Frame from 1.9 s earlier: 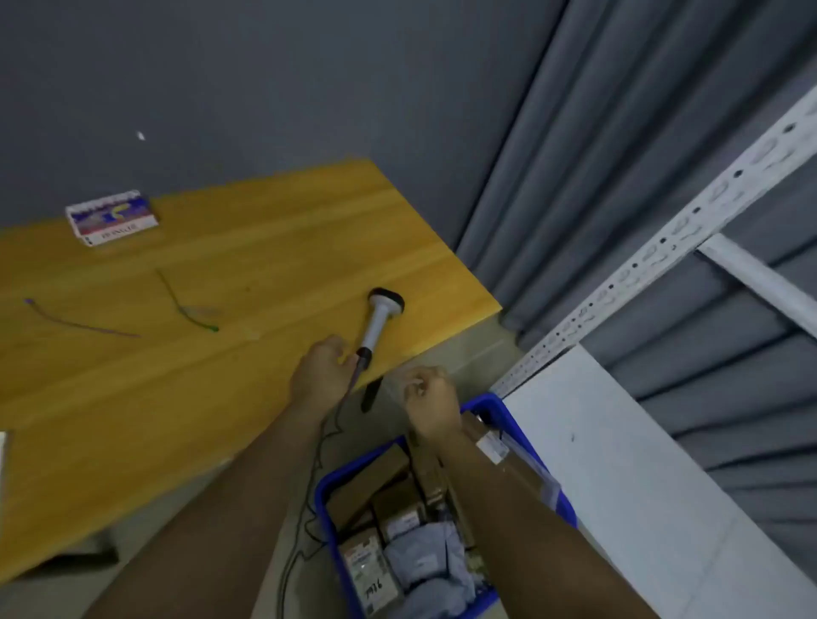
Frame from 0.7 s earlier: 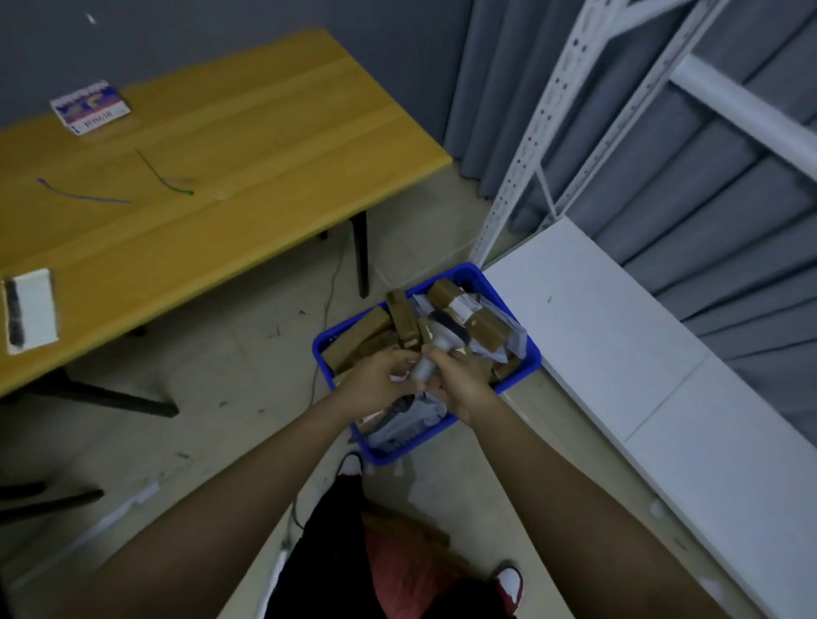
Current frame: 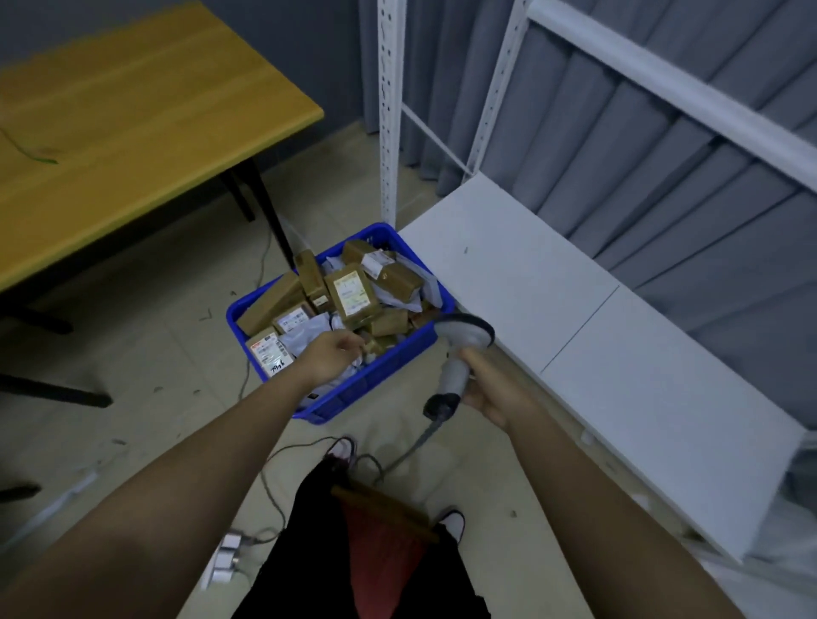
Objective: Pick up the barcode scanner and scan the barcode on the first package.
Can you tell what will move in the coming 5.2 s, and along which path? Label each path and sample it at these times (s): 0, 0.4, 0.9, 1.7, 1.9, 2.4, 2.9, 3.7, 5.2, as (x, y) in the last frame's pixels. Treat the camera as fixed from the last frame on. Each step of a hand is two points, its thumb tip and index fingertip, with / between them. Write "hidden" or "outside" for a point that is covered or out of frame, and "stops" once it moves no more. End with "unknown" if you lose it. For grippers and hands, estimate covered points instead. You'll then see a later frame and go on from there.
gray and black barcode scanner: (457, 357) (444, 300) (453, 305) (423, 341) (422, 337) (425, 325) (403, 324) (430, 321) (576, 386)
small brown box with yellowish label: (352, 295) (352, 295) (352, 295) (352, 308) (354, 299) (355, 289) (388, 301) (395, 308) (531, 340)
left hand: (355, 353)/(362, 350) (353, 336)/(362, 336) (384, 317)/(384, 317) (355, 344)/(347, 333) (359, 325)/(346, 320) (352, 308)/(340, 311) (381, 328)/(371, 328) (379, 306)/(369, 305) (524, 347)/(513, 327)
right hand: (455, 351)/(447, 355) (427, 318)/(434, 308) (442, 315)/(450, 303) (408, 353)/(422, 335) (410, 348)/(422, 330) (418, 329)/(425, 320) (397, 324)/(401, 317) (424, 318)/(422, 315) (563, 378)/(567, 380)

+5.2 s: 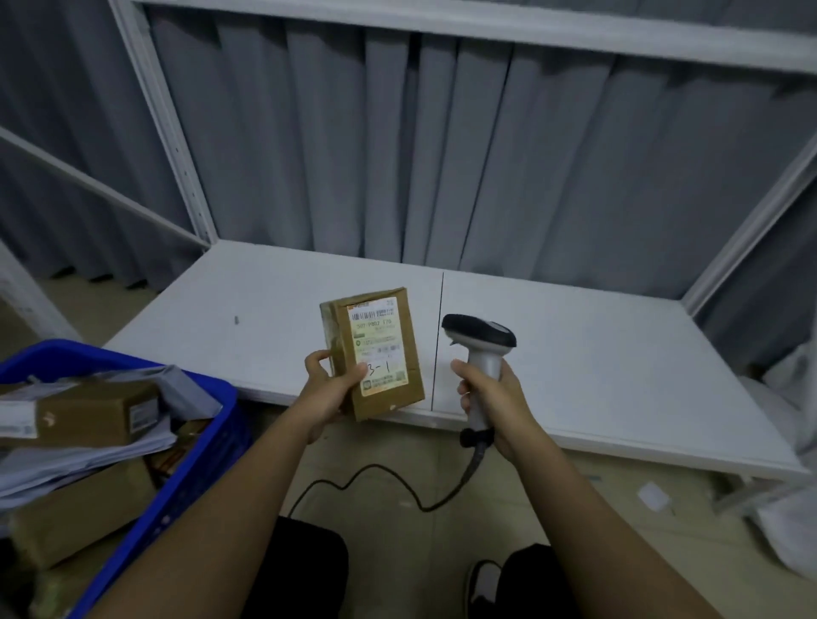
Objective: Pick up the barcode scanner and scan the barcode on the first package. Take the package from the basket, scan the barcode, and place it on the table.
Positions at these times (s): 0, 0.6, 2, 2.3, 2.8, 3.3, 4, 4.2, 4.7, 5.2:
gray and black barcode scanner: (479, 360) (430, 362) (271, 339) (205, 336) (173, 319) (216, 321) (235, 370) (227, 365) (225, 364) (228, 357)
small brown box with yellowish label: (374, 352) (324, 363) (308, 331) (301, 348) (230, 283) (185, 270) stops
long brown box with white label: (70, 413) (70, 413) (70, 413) (70, 413) (70, 413) (70, 413) (54, 417) (57, 419) (81, 398) (111, 374)
left hand: (366, 365)/(333, 350) (320, 378)/(284, 364) (284, 366)/(277, 348) (227, 359)/(219, 346) (200, 337)/(195, 327) (229, 341)/(228, 326) (92, 409)/(66, 422) (94, 389)/(51, 424) (128, 399)/(88, 405) (144, 392)/(89, 402)
right hand: (452, 362)/(462, 365) (399, 365)/(415, 378) (260, 354)/(261, 340) (308, 385)/(310, 355) (245, 308)/(252, 285) (242, 327)/(225, 327) (215, 375)/(217, 377) (205, 370)/(209, 368) (203, 369)/(208, 369) (210, 362)/(212, 366)

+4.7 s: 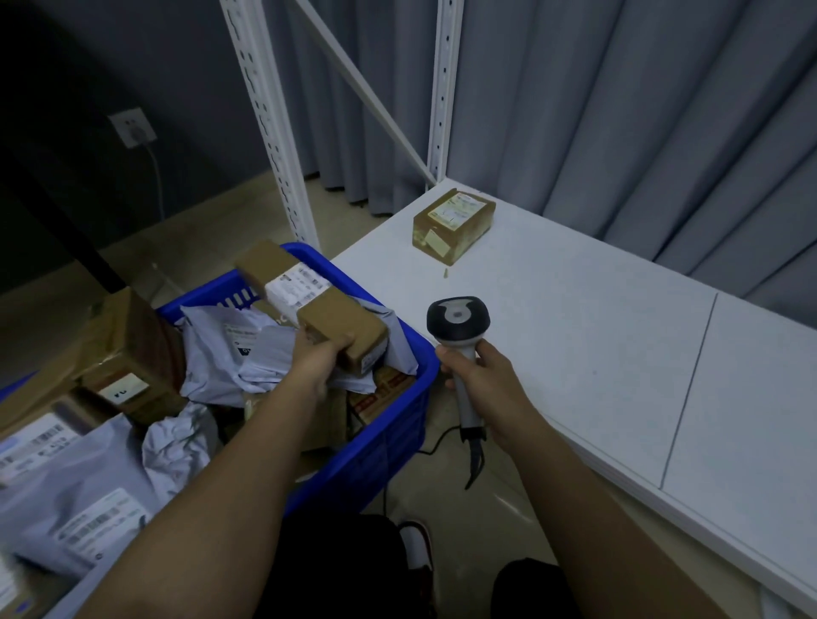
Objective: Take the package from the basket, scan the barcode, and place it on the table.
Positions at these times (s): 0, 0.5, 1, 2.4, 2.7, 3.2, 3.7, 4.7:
gray and black barcode scanner: (461, 345) (474, 343) (559, 316) (474, 346) (479, 346) (475, 345) (536, 371) (631, 358)
long brown box with white label: (310, 304) (335, 294) (440, 298) (372, 358) (372, 375) (405, 338) (425, 342) (567, 301)
left hand: (353, 332)/(320, 320) (373, 337)/(324, 322) (432, 397)/(416, 333) (380, 352)/(305, 298) (371, 395)/(347, 321) (396, 369)/(366, 311) (413, 365)/(383, 310) (514, 336)/(486, 284)
right hand: (439, 343)/(441, 341) (453, 341)/(452, 345) (511, 316)/(526, 314) (440, 378)/(470, 344) (454, 382)/(481, 344) (452, 364)/(461, 361) (491, 385)/(526, 411) (594, 351)/(605, 369)

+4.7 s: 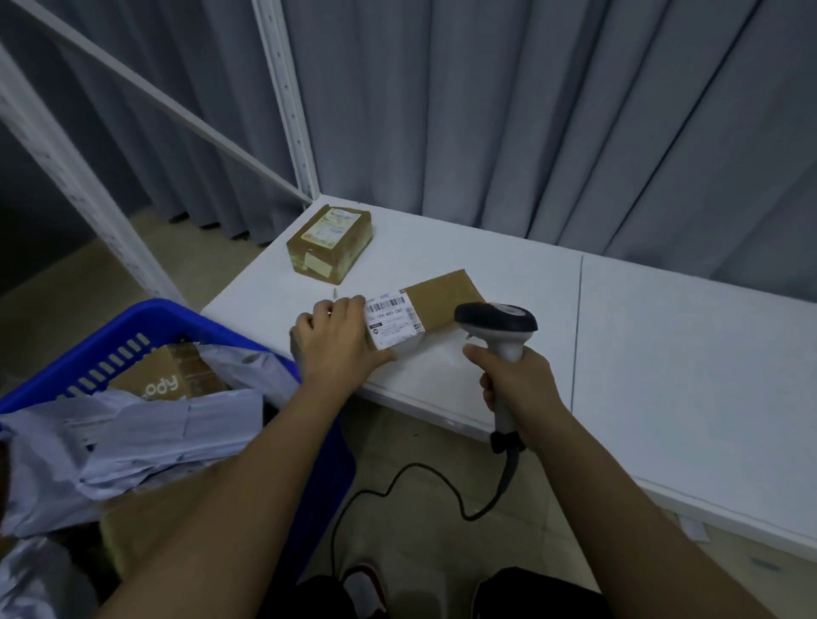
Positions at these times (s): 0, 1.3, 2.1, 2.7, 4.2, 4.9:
gray and black barcode scanner: (500, 345) (406, 359) (371, 364) (420, 332) (533, 356) (439, 362)
long brown box with white label: (396, 316) (364, 250) stops
gray mailer labeled 231: (255, 369) (258, 377) (215, 393) (313, 305) (416, 363) (461, 272)
left hand: (398, 347)/(360, 301) (282, 371)/(271, 342) (200, 383)/(179, 368) (297, 382)/(273, 339) (393, 368)/(374, 358) (292, 389)/(285, 369)
right hand: (466, 347)/(481, 362) (380, 374)/(388, 381) (347, 383)/(356, 390) (363, 355)/(389, 334) (495, 350)/(506, 367) (404, 376)/(417, 386)

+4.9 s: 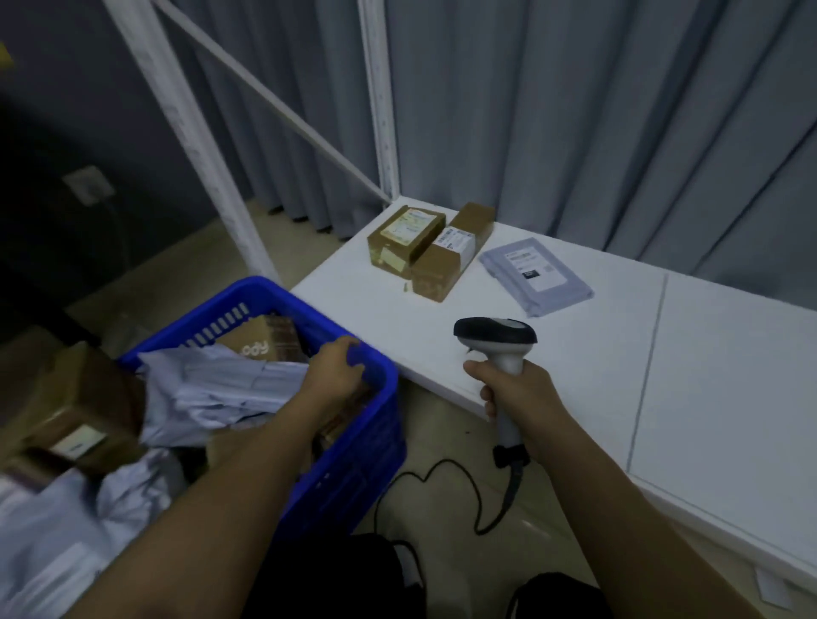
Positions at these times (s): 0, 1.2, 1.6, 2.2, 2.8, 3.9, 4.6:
gray and black barcode scanner: (499, 355) (470, 316) (495, 336) (471, 357) (484, 357) (524, 368) (380, 379)
gray mailer labeled 231: (243, 387) (379, 297) (408, 332) (365, 319) (345, 314) (484, 323) (484, 323)
left hand: (361, 365)/(356, 348) (322, 284)/(329, 286) (357, 318)/(369, 321) (355, 364)/(335, 335) (337, 360)/(314, 331) (393, 362)/(396, 342) (205, 398)/(161, 412)
right hand: (465, 363)/(476, 374) (429, 327)/(444, 322) (457, 369)/(470, 351) (442, 381)/(461, 382) (454, 385)/(481, 398) (496, 381)/(506, 386) (362, 401)/(373, 403)

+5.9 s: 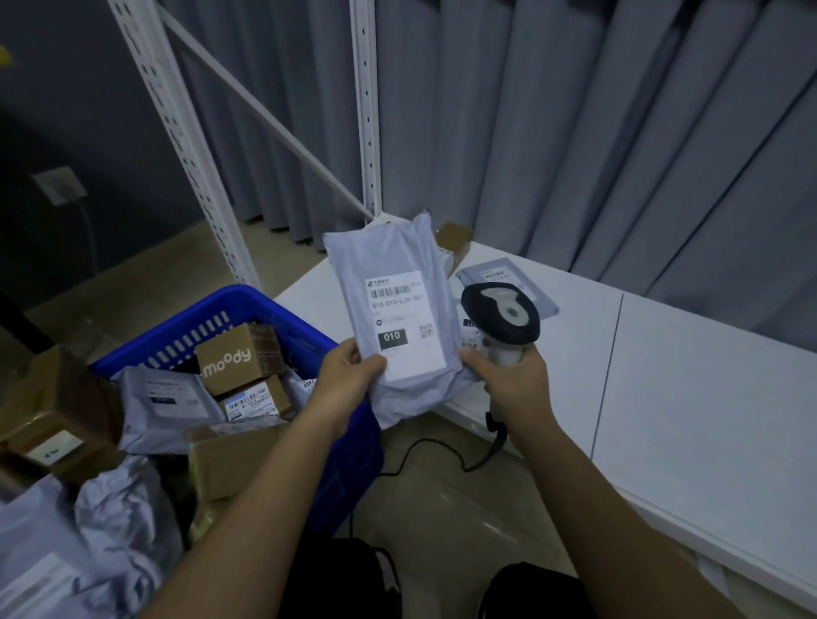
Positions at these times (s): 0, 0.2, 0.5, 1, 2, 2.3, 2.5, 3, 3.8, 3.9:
gray and black barcode scanner: (502, 334) (477, 341) (468, 344) (538, 351) (606, 365) (569, 332) (539, 307) (533, 264) (444, 265) (448, 265)
gray mailer labeled 010: (396, 319) (382, 329) (373, 328) (410, 352) (602, 406) (602, 406) (602, 406) (602, 406) (569, 365) (570, 361)
left hand: (381, 364)/(382, 343) (364, 371)/(360, 350) (356, 370)/(350, 349) (388, 380)/(376, 359) (578, 423)/(575, 387) (588, 400)/(571, 367) (548, 363)/(535, 343) (541, 328)/(523, 302) (453, 301)/(445, 293) (457, 299)/(450, 293)
right hand: (463, 350)/(479, 340) (443, 355)/(455, 361) (430, 361)/(456, 380) (502, 348)/(516, 360) (583, 374)/(586, 364) (583, 374)/(584, 337) (620, 370)/(612, 351) (677, 345)/(663, 333) (524, 392)/(551, 367) (528, 394)/(559, 361)

